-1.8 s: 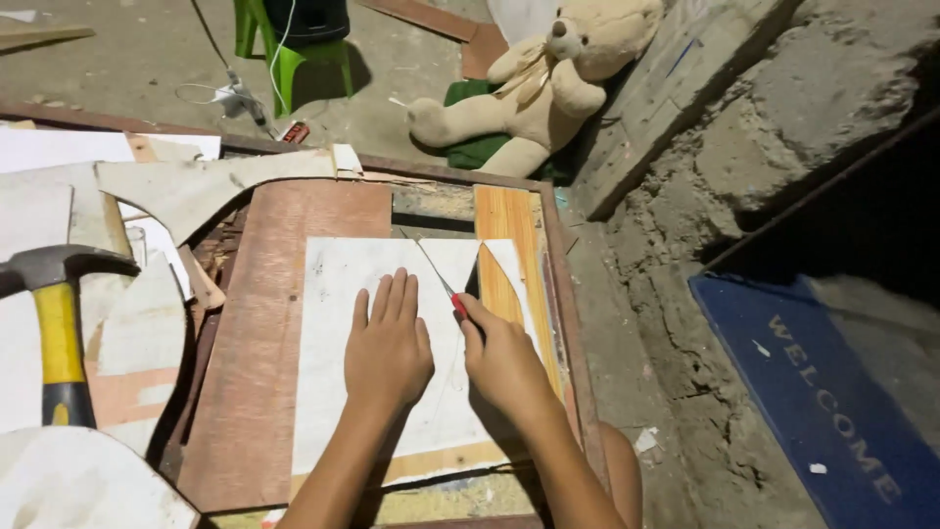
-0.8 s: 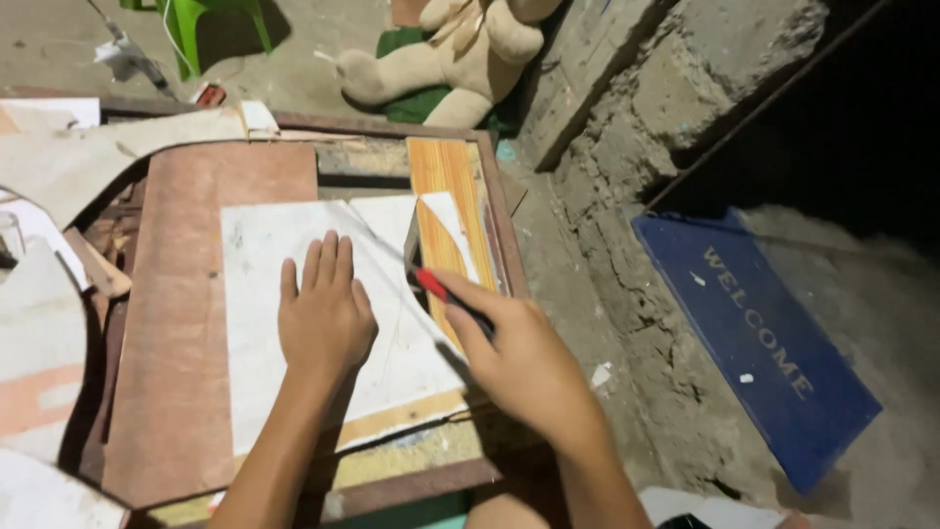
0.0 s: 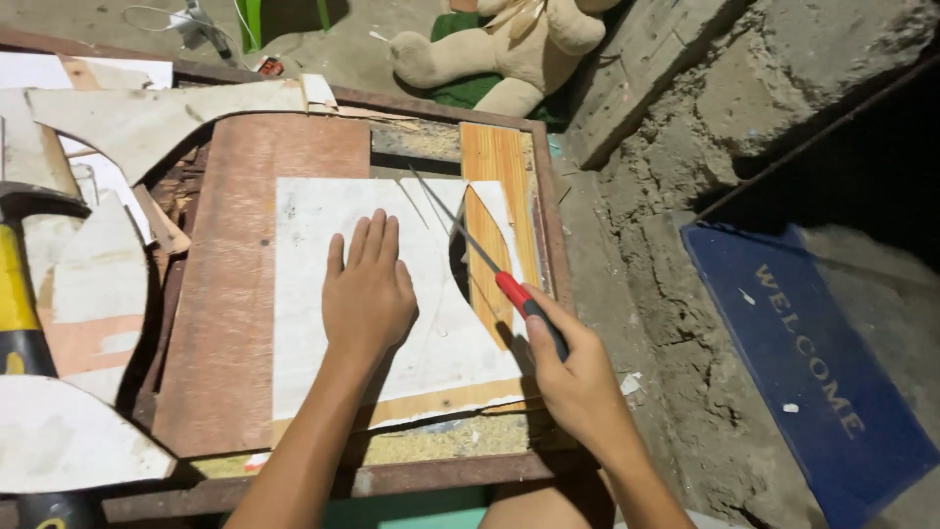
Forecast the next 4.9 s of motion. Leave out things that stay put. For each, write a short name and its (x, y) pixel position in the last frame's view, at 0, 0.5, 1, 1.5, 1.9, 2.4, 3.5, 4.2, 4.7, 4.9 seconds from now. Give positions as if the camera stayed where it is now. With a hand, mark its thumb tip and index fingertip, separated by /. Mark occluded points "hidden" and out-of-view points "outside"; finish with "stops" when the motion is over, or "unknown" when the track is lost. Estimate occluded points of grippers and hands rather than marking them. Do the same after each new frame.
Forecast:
hand saw with red and black handle: (501, 278) (533, 292) (541, 316) (439, 235) (508, 283) (501, 286) (456, 239) (438, 233) (507, 297) (479, 274)
white plywood sheet with leaf-shaped cutout: (397, 300) (405, 295) (407, 295) (400, 293) (400, 290) (398, 290) (398, 286) (398, 280) stops
right hand: (528, 318)/(526, 282) (574, 344)/(560, 296) (593, 361)/(571, 321) (451, 250)/(446, 230) (542, 318)/(529, 290) (535, 323)/(520, 287) (467, 256)/(460, 235) (447, 250)/(447, 228) (552, 333)/(531, 300) (509, 310)/(492, 287)

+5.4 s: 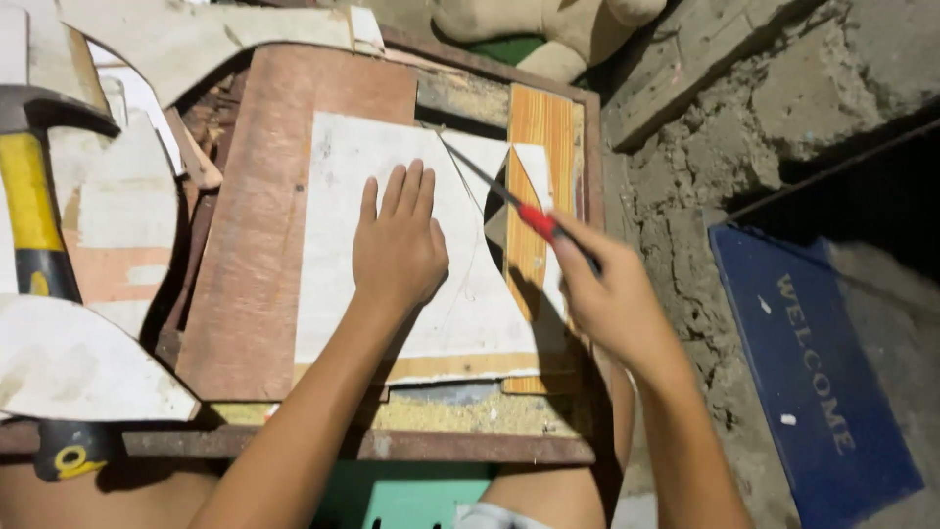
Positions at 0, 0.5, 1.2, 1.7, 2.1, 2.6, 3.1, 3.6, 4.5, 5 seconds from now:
hand saw with red and black handle: (523, 210) (544, 253) (595, 318) (509, 231) (503, 188) (545, 297) (489, 216) (562, 282) (553, 262) (505, 183)
right hand: (561, 249)/(545, 219) (574, 302)/(564, 255) (647, 373)/(623, 326) (524, 260)/(515, 231) (519, 216)/(511, 189) (586, 349)/(567, 306) (491, 233)/(486, 210) (604, 328)/(585, 276) (589, 289)/(564, 263) (520, 215)/(515, 187)

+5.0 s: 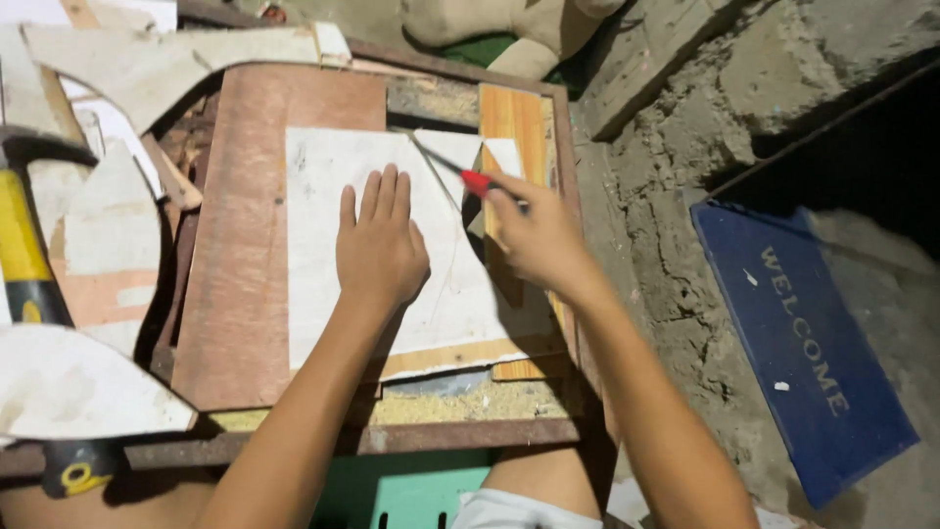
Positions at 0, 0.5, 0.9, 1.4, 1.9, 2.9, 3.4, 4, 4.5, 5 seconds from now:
hand saw with red and black handle: (468, 176) (578, 331) (574, 313) (468, 224) (541, 236) (484, 265) (474, 227) (514, 333) (532, 330) (462, 234)
right hand: (485, 206)/(479, 180) (635, 388)/(615, 332) (629, 363)/(603, 317) (482, 241)/(476, 224) (594, 283)/(569, 231) (500, 294)/(492, 256) (492, 261)/(483, 226) (535, 399)/(534, 340) (557, 384)/(550, 332) (469, 257)/(470, 229)

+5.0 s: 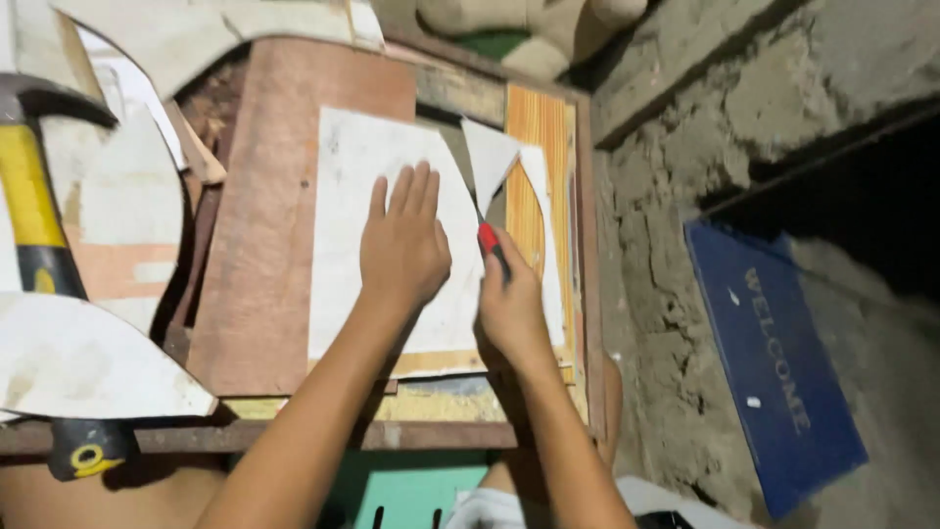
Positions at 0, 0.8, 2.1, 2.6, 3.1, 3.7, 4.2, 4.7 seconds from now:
hand saw with red and black handle: (486, 234) (556, 354) (492, 206) (556, 325) (537, 305) (485, 227) (547, 294) (553, 352)
right hand: (492, 257)/(493, 228) (583, 423)/(580, 358) (493, 229)/(488, 206) (586, 388)/(580, 331) (565, 352)/(552, 307) (485, 247)/(484, 217) (576, 346)/(567, 296) (590, 413)/(578, 356)

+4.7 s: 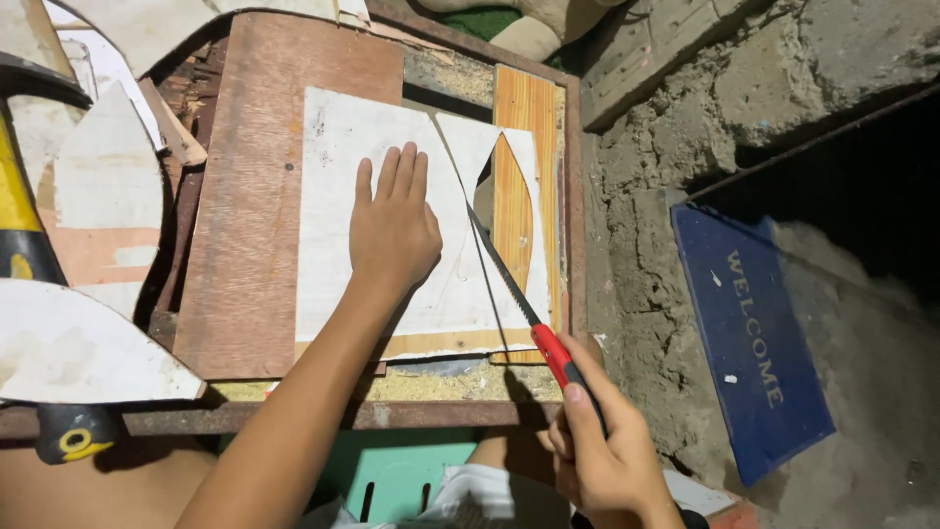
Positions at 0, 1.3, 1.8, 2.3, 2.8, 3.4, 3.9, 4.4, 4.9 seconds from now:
hand saw with red and black handle: (538, 328) (456, 174) (555, 278) (555, 325) (575, 342) (570, 337) (579, 303) (559, 274) (520, 260)
left hand: (427, 204)/(421, 153) (424, 209)/(412, 163) (414, 216)/(410, 165) (423, 218)/(416, 166) (425, 219)/(416, 166) (427, 215)/(418, 163) (426, 210)/(412, 157) (421, 212)/(406, 160) (411, 213)/(400, 164)
right hand: (573, 386)/(563, 332) (470, 190)/(461, 163) (595, 330)/(578, 276) (595, 384)/(581, 332) (615, 396)/(600, 351) (613, 394)/(596, 346) (625, 345)/(595, 303) (595, 310)/(573, 270) (547, 294)/(529, 264)

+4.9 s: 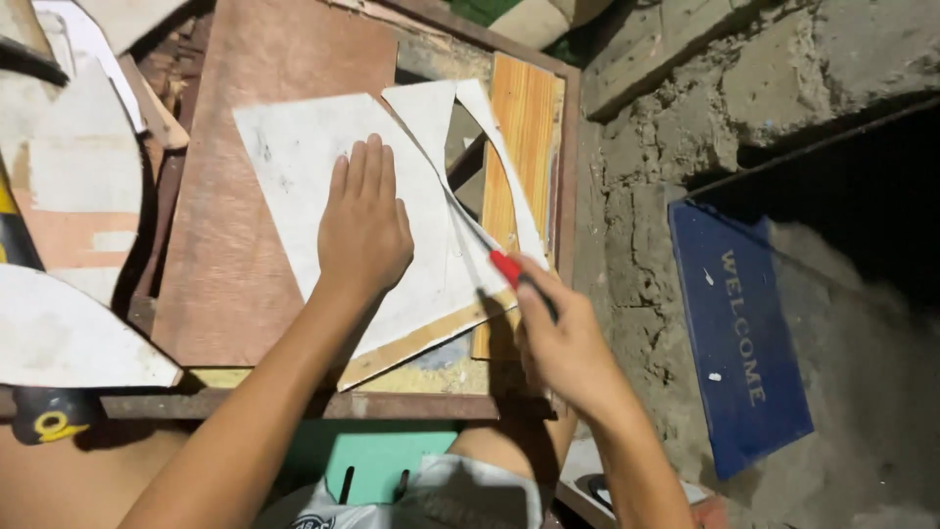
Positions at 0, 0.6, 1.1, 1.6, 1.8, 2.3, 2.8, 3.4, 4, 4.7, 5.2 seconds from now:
hand saw with red and black handle: (499, 259) (482, 239) (462, 219) (421, 139) (504, 236) (549, 323) (506, 318) (523, 212) (538, 230) (543, 306) (541, 313)
white plywood sheet with leaf-shaped cutout: (397, 217) (396, 216) (409, 222) (410, 219) (413, 228) (421, 220) (416, 223) (437, 215) (431, 212) (423, 205) (417, 190)
left hand: (394, 203)/(386, 151) (395, 199)/(384, 149) (403, 204)/(396, 151) (412, 199)/(399, 148) (414, 208)/(396, 152) (417, 193)/(408, 136) (419, 199)/(409, 142) (475, 258)/(435, 187) (481, 311)/(451, 232) (437, 214)/(433, 163) (429, 202)/(428, 153)
right hand: (523, 295)/(509, 263) (499, 276)/(488, 247) (474, 241)/(473, 218) (424, 161)/(421, 129) (532, 285)/(519, 228) (573, 385)/(565, 332) (512, 356)/(497, 369) (516, 259)/(523, 244) (532, 274)/(540, 253) (553, 359)/(554, 307) (556, 366)/(550, 310)

